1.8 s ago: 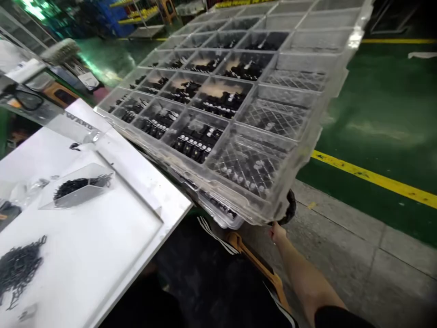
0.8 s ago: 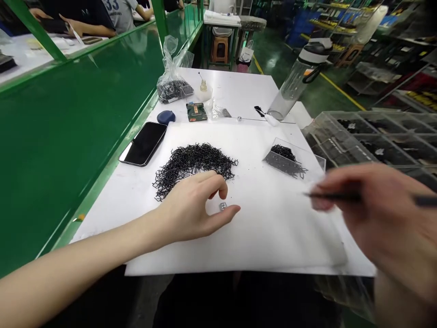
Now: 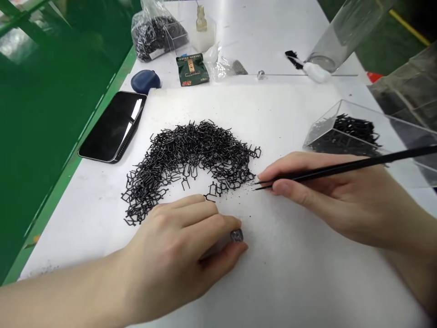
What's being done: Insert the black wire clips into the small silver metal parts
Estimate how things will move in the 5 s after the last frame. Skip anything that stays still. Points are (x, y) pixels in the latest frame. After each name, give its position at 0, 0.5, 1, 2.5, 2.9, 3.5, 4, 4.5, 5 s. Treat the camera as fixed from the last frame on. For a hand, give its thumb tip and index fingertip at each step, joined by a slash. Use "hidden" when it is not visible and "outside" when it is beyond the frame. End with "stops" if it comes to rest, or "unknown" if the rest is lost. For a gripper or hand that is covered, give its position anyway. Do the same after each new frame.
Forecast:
black tweezers: (345, 167) (327, 178) (322, 217) (318, 221) (318, 219) (333, 241) (349, 263) stops
left hand: (235, 233)/(236, 234) (235, 238)/(235, 236) (241, 240)/(237, 238) (243, 240)/(237, 239) (242, 239)/(238, 239) (240, 241)/(240, 235) (262, 267)/(244, 228) (118, 101)/(99, 78) (132, 117)/(122, 101)
right hand: (268, 182)/(259, 183) (265, 192)/(264, 187) (275, 234)/(268, 241) (272, 244)/(264, 249) (272, 239)/(260, 243) unknown

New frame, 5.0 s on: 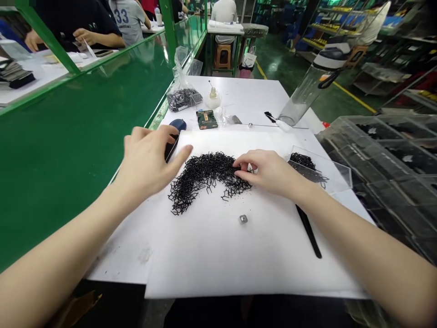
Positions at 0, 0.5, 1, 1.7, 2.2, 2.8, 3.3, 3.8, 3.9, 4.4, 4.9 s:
small silver metal part: (243, 219) (244, 220) (245, 222) (244, 212) (244, 198) (247, 193) (248, 194) (246, 194) (246, 194) (246, 197) (246, 198)
black wire clip: hidden (238, 163) (264, 175) (263, 178) (260, 186) (257, 193) (257, 196) (256, 198) stops
left hand: (191, 149)/(179, 140) (251, 236)/(251, 211) (250, 234)/(246, 218) (248, 219)/(249, 213) (256, 211)/(249, 192) (255, 200)/(250, 186) (254, 203)/(250, 189) (254, 205)/(248, 190) (255, 205)/(248, 191) (255, 210)/(249, 194) (258, 217)/(249, 195)
right hand: (232, 174)/(233, 167) (233, 164)/(237, 163) (257, 181)/(257, 174) (266, 178)/(261, 177) (260, 191)/(264, 172) (258, 198)/(262, 187) (262, 197)/(262, 191) (263, 198)/(259, 195) (263, 198)/(259, 196) (260, 203)/(260, 198) (259, 204)/(259, 198)

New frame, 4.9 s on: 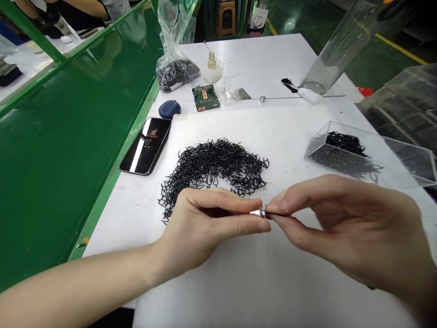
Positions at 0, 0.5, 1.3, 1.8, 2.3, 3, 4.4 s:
small silver metal part: (259, 213) (258, 208) (262, 223) (266, 233) (266, 233) hidden (259, 235)
black wire clip: (274, 214) (274, 210) (299, 178) (292, 186) (292, 190) (385, 111) hidden
left hand: (279, 243)/(264, 208) (280, 242)/(266, 205) (268, 243)/(276, 256) (272, 242)/(293, 190) (246, 221)/(299, 197) unknown
right hand: (277, 214)/(281, 213) (280, 212)/(282, 206) (293, 182)/(309, 163) (289, 188)/(306, 171) (288, 194)/(303, 191) (379, 118)/(388, 114) unknown

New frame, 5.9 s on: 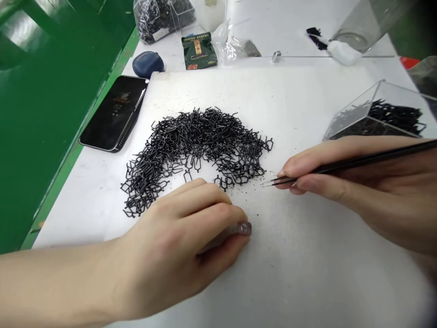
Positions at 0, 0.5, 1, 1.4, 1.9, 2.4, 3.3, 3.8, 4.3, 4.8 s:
black tweezers: (362, 161) (327, 207) (321, 208) (319, 211) (317, 210) (318, 204) (317, 206) (316, 206) (316, 209) (326, 203)
left hand: (234, 226)/(242, 232) (238, 222)/(240, 221) (240, 224)/(240, 223) (241, 227)/(241, 225) (239, 227)/(241, 225) (241, 229)/(240, 228) (239, 227)/(240, 226) (238, 224)/(241, 223) (239, 227)/(241, 227) (240, 226)/(242, 222)
right hand: (287, 185)/(286, 177) (273, 226)/(265, 221) (276, 232)/(264, 223) (279, 229)/(267, 225) (284, 227)/(271, 224) (282, 226)/(271, 219) (280, 229)/(269, 224) (283, 227)/(272, 221) (281, 234)/(267, 222) (278, 229)/(268, 220)

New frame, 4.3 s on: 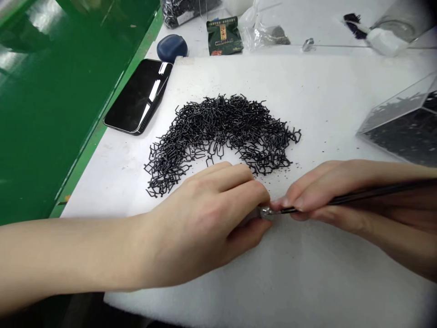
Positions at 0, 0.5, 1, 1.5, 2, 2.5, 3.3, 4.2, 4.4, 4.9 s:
black tweezers: (362, 196) (379, 189) hidden hidden hidden hidden (380, 196) (365, 200) (366, 201) (394, 207)
left hand: (261, 213)/(262, 214) (262, 212)/(263, 210) (263, 221)/(263, 222) (254, 218)/(278, 212) (262, 219)/(263, 214) (264, 219)/(263, 214) (264, 219)/(262, 214) (266, 221)/(263, 214) stops
right hand: (308, 223)/(296, 209) (305, 218)/(299, 207) (322, 160)/(320, 166) (317, 161)/(311, 166) (299, 218)/(292, 212) (282, 227)/(269, 198) (301, 219)/(299, 214) (308, 218)/(300, 217) (303, 217)/(298, 217) unknown

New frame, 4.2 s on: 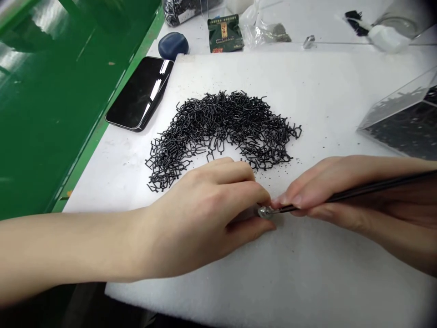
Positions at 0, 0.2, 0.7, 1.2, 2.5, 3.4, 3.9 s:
black tweezers: (362, 190) (363, 190) (391, 197) (416, 204) (384, 224) stops
small silver metal part: (265, 212) (265, 212) (265, 212) (260, 211) (262, 212) (268, 189) (271, 168)
black wire clip: hidden hidden hidden hidden (320, 105) (354, 152) (337, 140)
left hand: (265, 216)/(263, 209) (264, 216)/(262, 210) (264, 215)/(265, 209) (258, 214)/(266, 210) (258, 216)/(265, 215) (267, 222)/(298, 184) (294, 186)/(286, 159)

